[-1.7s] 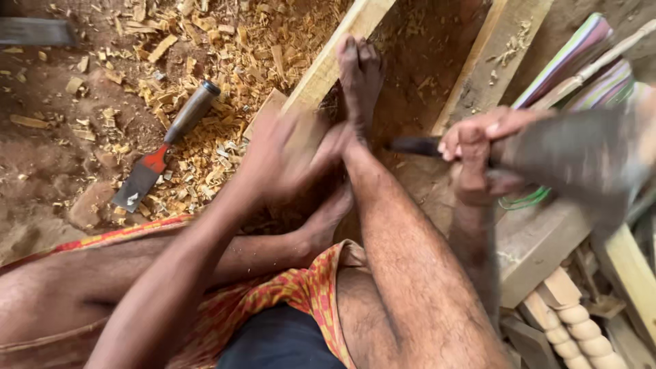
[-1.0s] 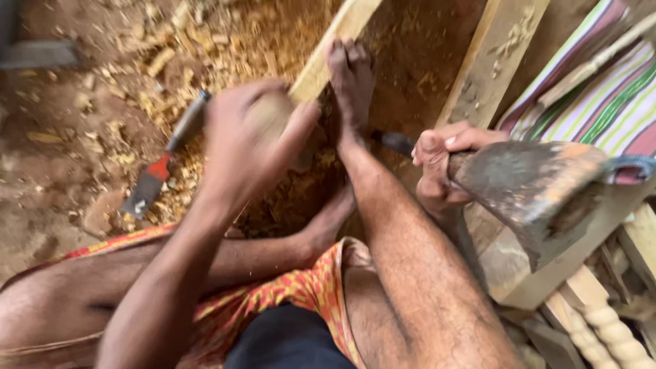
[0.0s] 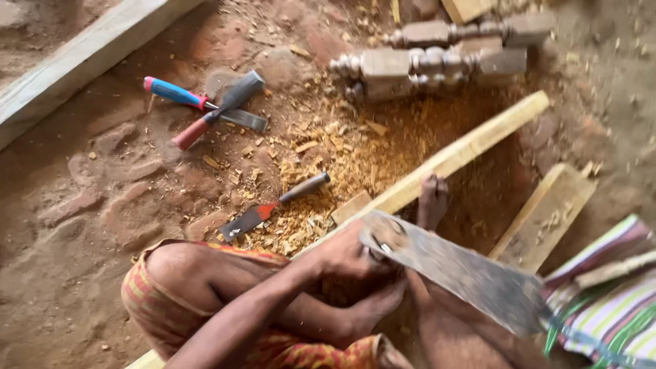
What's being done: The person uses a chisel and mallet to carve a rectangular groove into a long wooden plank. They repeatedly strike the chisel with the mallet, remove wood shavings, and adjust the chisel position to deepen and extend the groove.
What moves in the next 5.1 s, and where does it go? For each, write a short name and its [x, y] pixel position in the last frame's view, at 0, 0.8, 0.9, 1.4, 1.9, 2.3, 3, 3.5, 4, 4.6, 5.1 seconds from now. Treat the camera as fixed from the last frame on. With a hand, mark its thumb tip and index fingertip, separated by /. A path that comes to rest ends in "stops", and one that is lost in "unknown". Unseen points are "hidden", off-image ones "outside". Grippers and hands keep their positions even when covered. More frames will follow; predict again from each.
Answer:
narrow chisel with wooden handle: [377, 253] [364, 240] [383, 232] [360, 229] [387, 269] [398, 241] [341, 254] [374, 259] [360, 203] [380, 222] [384, 234]
iron adze with dark handle: [451, 272] [519, 299] [519, 305] [540, 338] [513, 308] [489, 263] [536, 288] [545, 307] [559, 346] [575, 324] [550, 302]
left hand: [394, 249]/[382, 250] [365, 288]/[346, 290] [381, 297]/[355, 280] [394, 252]/[372, 244] [383, 285]/[395, 270] [388, 258]/[395, 248] [349, 306]/[336, 304] [359, 301]/[333, 292] [394, 227]/[383, 195] [405, 241]/[389, 235] [400, 252]/[400, 241]
right hand: [430, 165]/[430, 162] [476, 249]/[491, 249] [477, 260]/[475, 263] [489, 294]/[515, 295] [465, 272]/[489, 266] [457, 227]/[478, 223] [496, 263]/[517, 260] [475, 233]/[484, 222] [419, 186]/[431, 172] [528, 274]/[547, 282] [502, 260]/[529, 263]

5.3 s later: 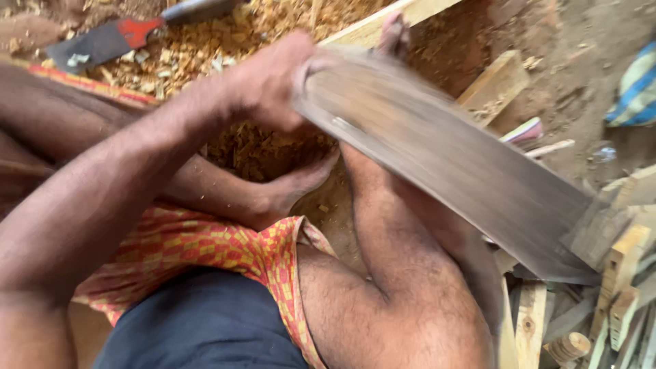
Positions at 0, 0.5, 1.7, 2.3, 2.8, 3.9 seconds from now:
narrow chisel with wooden handle: [328, 87] [338, 80] [324, 49] [337, 43] [341, 97] [330, 99]
iron adze with dark handle: [441, 164] [489, 181] [449, 162] [508, 181] [568, 194] [530, 223]
left hand: [327, 122]/[334, 106] [362, 99]/[346, 92] [370, 84]/[341, 67] [370, 85]/[350, 70] [360, 116]/[338, 105] [347, 114]/[335, 104]
right hand: [408, 129]/[434, 124] [393, 109]/[425, 99] [359, 68]/[381, 69] [429, 93]/[456, 96] [500, 187]/[500, 148] [394, 59]/[399, 20]

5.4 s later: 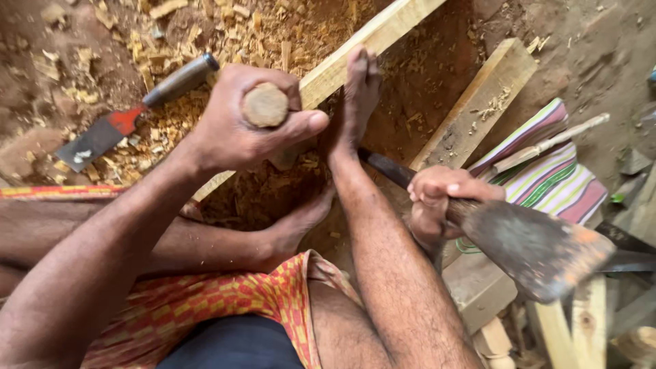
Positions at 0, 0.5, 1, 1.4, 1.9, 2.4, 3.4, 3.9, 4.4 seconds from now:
narrow chisel with wooden handle: [265, 106] [303, 140] [322, 125] [357, 67] [279, 117] [320, 146] [356, 65] [317, 108] [347, 106]
iron adze with dark handle: [482, 220] [527, 229] [598, 217] [450, 204] [487, 218] [585, 244] [502, 204] [509, 216] [524, 220]
left hand: [321, 125]/[292, 133] [333, 153]/[313, 148] [336, 141]/[340, 131] [347, 79]/[344, 97] [338, 139]/[305, 139] [342, 152]/[330, 146] [353, 84]/[353, 91] [368, 136]/[333, 128] [380, 116]/[354, 108]
right hand: [340, 75]/[357, 53] [341, 84]/[359, 52] [339, 100]/[354, 65] [323, 94]/[344, 67] [337, 85]/[357, 56] [323, 83]/[347, 58] [350, 83]/[347, 72] [372, 83]/[346, 76] [366, 83]/[339, 72]

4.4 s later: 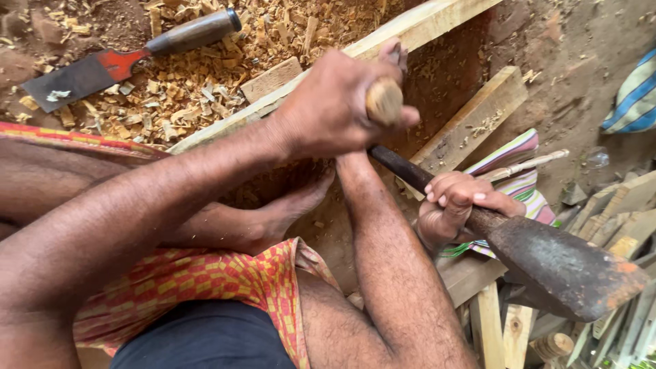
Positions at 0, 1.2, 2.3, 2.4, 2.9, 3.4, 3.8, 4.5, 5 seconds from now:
narrow chisel with wooden handle: [383, 101] [273, 162] [211, 88] [156, 71] [195, 31] [173, 72] stops
iron adze with dark handle: [507, 234] [467, 168] [433, 242] [439, 247] [448, 198] [464, 188] [475, 176] [468, 213] [445, 231]
long pale wooden plank: [297, 90] [297, 90] [297, 90] [297, 90] [297, 90] [297, 90] [285, 34] [286, 76] [301, 95]
left hand: [409, 118]/[382, 104] [336, 156]/[312, 156] [316, 116]/[293, 107] [290, 112]/[262, 95] [230, 55]/[194, 35] [267, 189]/[267, 124] [217, 95]/[207, 70] [218, 123]/[218, 113] [258, 150]/[248, 124]
right hand: [386, 81]/[360, 64] [431, 107]/[420, 71] [370, 69]/[376, 55] [368, 71]/[375, 55] [386, 55]/[398, 41] [423, 126]/[430, 115] [433, 131]/[424, 152] [434, 173]/[451, 181] [389, 81]/[398, 56]

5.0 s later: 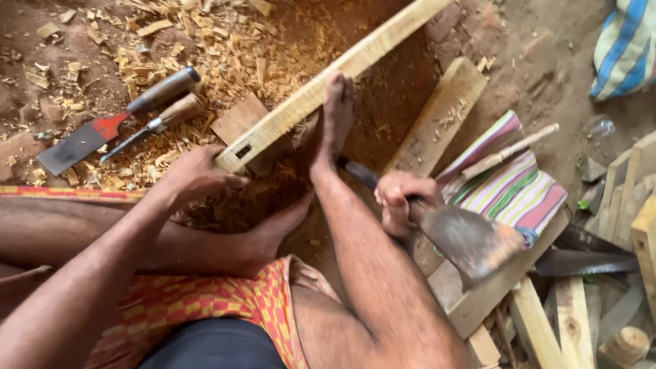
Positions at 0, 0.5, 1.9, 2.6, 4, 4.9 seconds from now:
narrow chisel with wooden handle: [155, 125] [155, 125] [306, 123] outside hidden [326, 136]
iron adze with dark handle: [441, 223] [458, 221] [445, 230] hidden [447, 227] [472, 254]
long pale wooden plank: [272, 126] [243, 117] stops
left hand: [242, 180]/[232, 160] [236, 129]/[231, 119] [334, 152]/[311, 134] outside unknown
right hand: [352, 99]/[350, 75] [349, 98]/[359, 92] [396, 209]/[401, 202] [302, 100]/[317, 94] [404, 213]/[409, 204] [434, 232]/[435, 221]

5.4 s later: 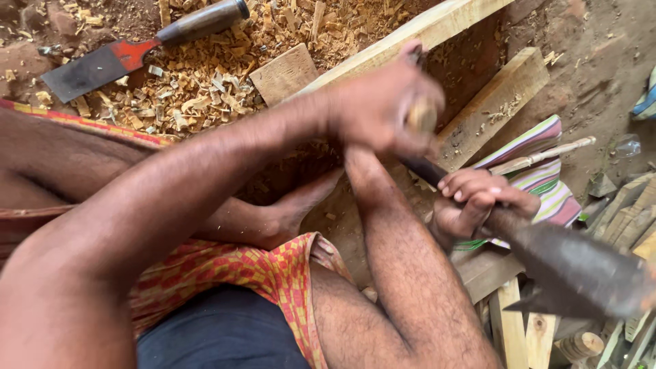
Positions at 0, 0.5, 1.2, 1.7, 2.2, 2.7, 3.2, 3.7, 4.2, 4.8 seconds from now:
narrow chisel with wooden handle: [420, 117] [421, 124] [396, 122] [397, 116] [398, 110] [362, 130] [317, 155] [366, 107] [384, 73] [340, 63]
iron adze with dark handle: [523, 236] [532, 234] [490, 143] [460, 126] outside [438, 131] [493, 220] [472, 203] [475, 206] [444, 230]
left hand: [435, 141]/[413, 123] [426, 114]/[403, 104] [399, 152]/[411, 129] [396, 145]/[397, 133] [387, 138]/[391, 123] [376, 144]/[369, 131] [378, 141]/[365, 136] [384, 118]/[373, 117] [418, 63]/[376, 79] [377, 94]/[347, 93]
right hand: [487, 201]/[503, 194] [495, 201]/[517, 189] [422, 177]/[437, 173] [427, 197]/[433, 182] [536, 217]/[542, 194] [404, 160]/[420, 140] [381, 63]/[385, 54] [380, 56]/[373, 44] [387, 65]/[374, 50] [378, 60]/[383, 43]

